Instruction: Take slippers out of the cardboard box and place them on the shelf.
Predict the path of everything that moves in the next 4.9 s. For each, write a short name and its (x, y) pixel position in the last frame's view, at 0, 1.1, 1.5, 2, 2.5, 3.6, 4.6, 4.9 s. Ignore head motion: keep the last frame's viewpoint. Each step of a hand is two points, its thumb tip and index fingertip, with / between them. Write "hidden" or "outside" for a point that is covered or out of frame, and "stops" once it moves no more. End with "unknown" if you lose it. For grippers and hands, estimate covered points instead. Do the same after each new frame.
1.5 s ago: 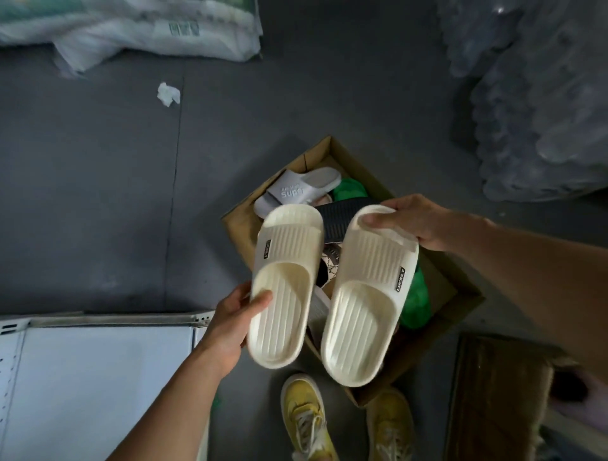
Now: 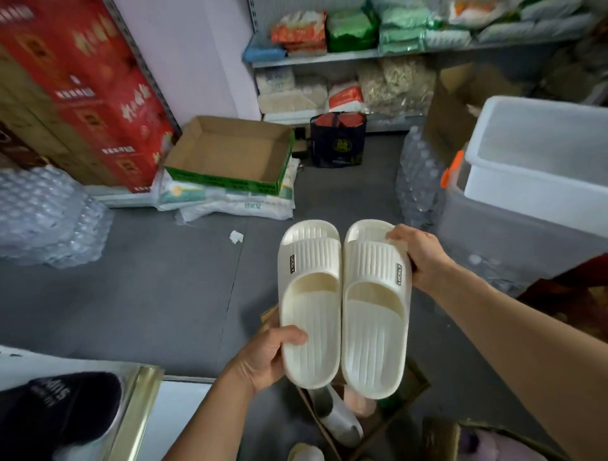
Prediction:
cream ribbed slipper: (310, 302) (230, 290) (115, 359) outside hidden outside hidden hidden
cream ribbed slipper: (376, 306) (328, 266) (223, 299) outside hidden outside hidden hidden
left hand: (309, 343)/(321, 312) (254, 363)/(271, 307) (154, 455)/(195, 364) unknown
right hand: (385, 239)/(386, 240) (353, 201)/(355, 202) (205, 306)/(236, 291) outside unknown

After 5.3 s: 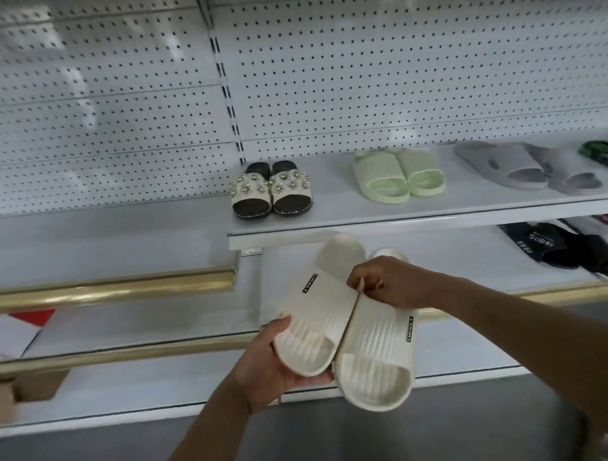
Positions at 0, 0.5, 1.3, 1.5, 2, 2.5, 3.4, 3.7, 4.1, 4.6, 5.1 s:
cream ribbed slipper: (378, 337) (287, 304) (180, 240) (190, 231) (187, 234) (165, 227) hidden hidden hidden hidden hidden
cream ribbed slipper: (319, 306) (213, 291) (97, 241) (111, 232) (145, 221) (136, 224) hidden hidden hidden hidden hidden
left hand: (299, 322)/(317, 319) (196, 323)/(215, 308) (82, 267)/(86, 259) (95, 253)/(101, 246) (136, 237)/(134, 235) (125, 220)/(126, 215) (494, 255)/(496, 260) outside outside outside outside
right hand: (367, 294)/(353, 293) (265, 287)/(243, 252) (161, 226)/(153, 222) (175, 215)/(171, 213) (172, 212)/(176, 209) (162, 207)/(160, 198) (568, 297)/(558, 287) outside outside outside outside

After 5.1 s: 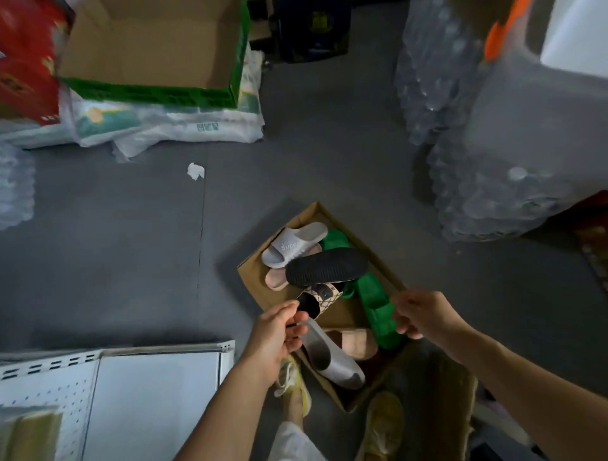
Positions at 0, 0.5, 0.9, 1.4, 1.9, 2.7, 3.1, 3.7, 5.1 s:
gray Super slipper: (331, 355) (331, 355) (331, 355) (326, 307) (295, 274) (254, 269) (246, 274) (260, 252) hidden
gray Super slipper: (294, 244) (294, 244) (294, 244) (294, 244) (294, 244) (294, 244) (296, 247) (306, 217) hidden
left hand: (294, 307)/(300, 304) (298, 281)/(302, 280) (301, 293)/(304, 292) (270, 303)/(274, 299) (282, 271)/(288, 279) (255, 272)/(252, 267) (247, 280)/(244, 274) (259, 259)/(258, 251) unknown
right hand: (399, 305)/(393, 310) (360, 294)/(356, 297) (322, 323)/(326, 322) (334, 297)/(339, 296) (303, 287)/(304, 288) (297, 243)/(304, 229) (291, 254)/(295, 249) (306, 229)/(307, 230) unknown

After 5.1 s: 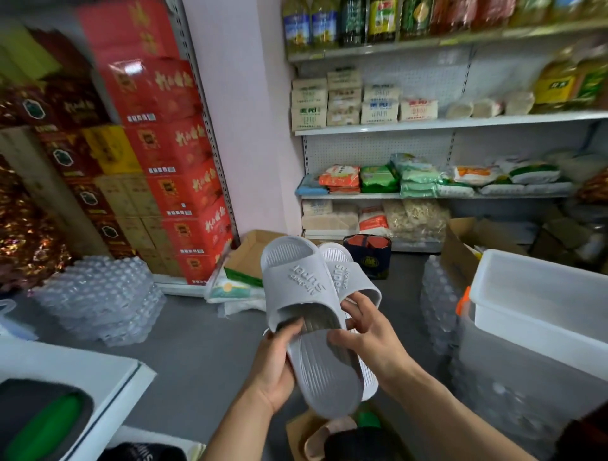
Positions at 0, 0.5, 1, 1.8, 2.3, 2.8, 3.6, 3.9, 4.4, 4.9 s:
gray Super slipper: (311, 323) (316, 343) (352, 360) (393, 300) (383, 344) outside hidden hidden outside outside
gray Super slipper: (350, 280) (338, 273) (352, 264) (323, 321) (311, 376) outside hidden hidden outside outside
left hand: (306, 322)/(311, 318) (227, 272)/(283, 277) (323, 256)/(315, 263) (288, 255)/(292, 257) (265, 290)/(270, 288) outside unknown
right hand: (327, 336)/(333, 299) (350, 350)/(334, 288) (386, 356)/(349, 289) (427, 311)/(423, 276) (415, 352)/(405, 315) outside/(354, 429) unknown

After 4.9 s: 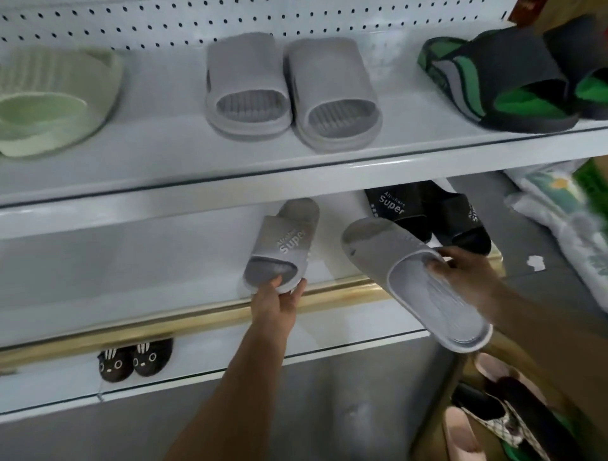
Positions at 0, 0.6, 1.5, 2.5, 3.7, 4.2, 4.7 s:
gray Super slipper: (415, 282) (434, 279) (294, 260) (250, 246) (321, 277) hidden hidden
gray Super slipper: (283, 245) (319, 244) (318, 278) (303, 246) (356, 262) hidden hidden
left hand: (286, 279)/(279, 268) (326, 270)/(329, 273) (253, 295)/(252, 290) (263, 284)/(266, 286) (500, 365)/(509, 376) (596, 423)/(595, 431) (549, 397)/(544, 401)
right hand: (425, 261)/(426, 256) (440, 259)/(435, 249) (381, 231)/(373, 212) (321, 282)/(336, 265) (584, 440)/(572, 436) outside outside

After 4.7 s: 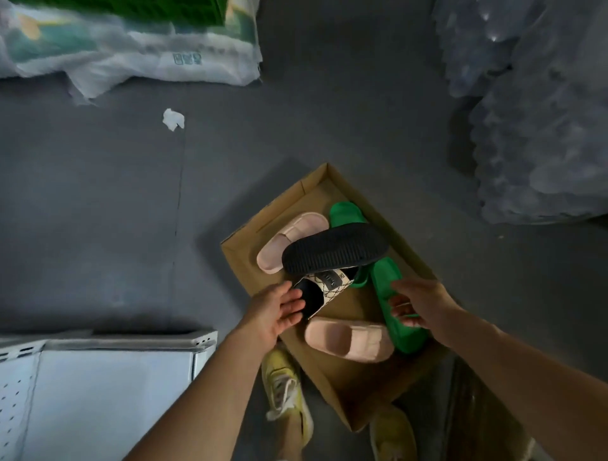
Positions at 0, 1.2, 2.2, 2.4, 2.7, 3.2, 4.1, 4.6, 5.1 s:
black slipper with beige patterned strap: (335, 248) (374, 289) (393, 306) (402, 279) (435, 250) (540, 285) hidden hidden hidden
black slipper with beige patterned strap: (321, 288) (321, 288) (337, 265) (343, 255) (345, 236) (254, 352) hidden hidden hidden
left hand: (290, 284)/(295, 286) (355, 317)/(352, 303) (337, 275)/(334, 277) (352, 264)/(346, 263) (370, 248)/(359, 244) unknown
right hand: (395, 284)/(391, 290) (373, 267)/(366, 286) (385, 328)/(394, 308) (397, 313)/(401, 285) (450, 305)/(448, 256) outside unknown

